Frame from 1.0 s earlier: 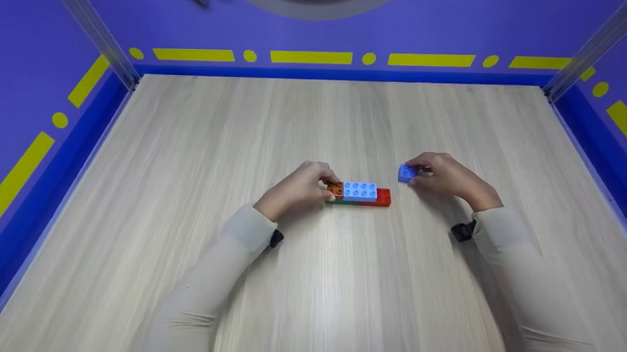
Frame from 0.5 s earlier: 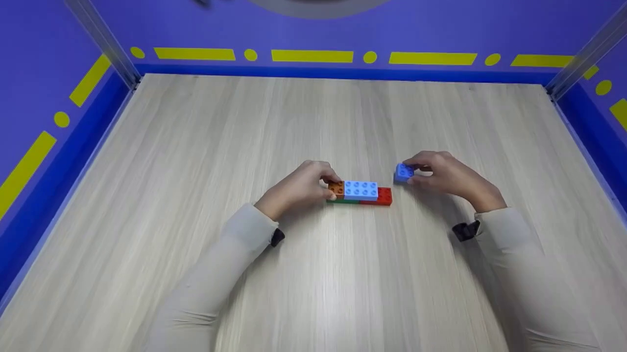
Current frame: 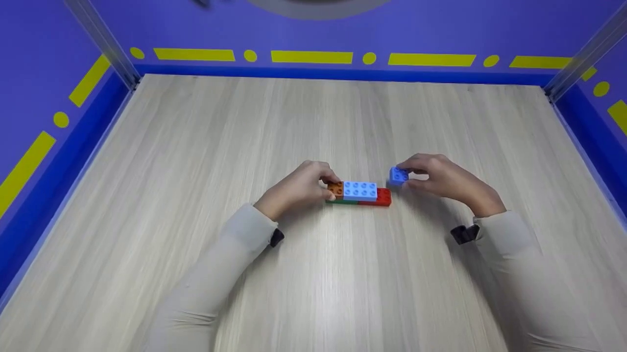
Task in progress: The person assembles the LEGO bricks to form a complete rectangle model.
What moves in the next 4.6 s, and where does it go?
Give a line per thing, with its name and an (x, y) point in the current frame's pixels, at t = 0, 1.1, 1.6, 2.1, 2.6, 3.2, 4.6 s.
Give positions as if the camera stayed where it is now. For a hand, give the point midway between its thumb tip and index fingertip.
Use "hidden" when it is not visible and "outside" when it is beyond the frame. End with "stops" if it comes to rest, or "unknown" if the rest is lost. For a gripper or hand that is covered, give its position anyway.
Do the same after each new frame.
small blue square LEGO brick: (399, 176) (387, 188) (385, 191) stops
right hand: (405, 182) (393, 193) (390, 196) stops

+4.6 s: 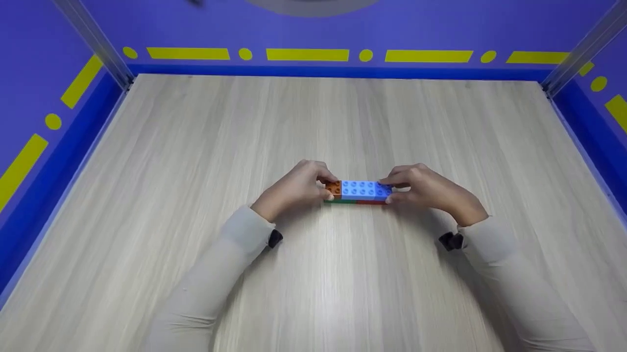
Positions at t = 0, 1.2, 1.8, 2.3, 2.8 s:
small blue square LEGO brick: (383, 191) (381, 180) (380, 168) (381, 161) (380, 156)
multicolored LEGO brick assembly: (357, 192) (357, 184) (356, 173) (357, 167) (357, 160)
left hand: (339, 194) (339, 184) (337, 168) (336, 160) (336, 154)
right hand: (385, 197) (385, 185) (385, 171) (386, 162) (385, 155)

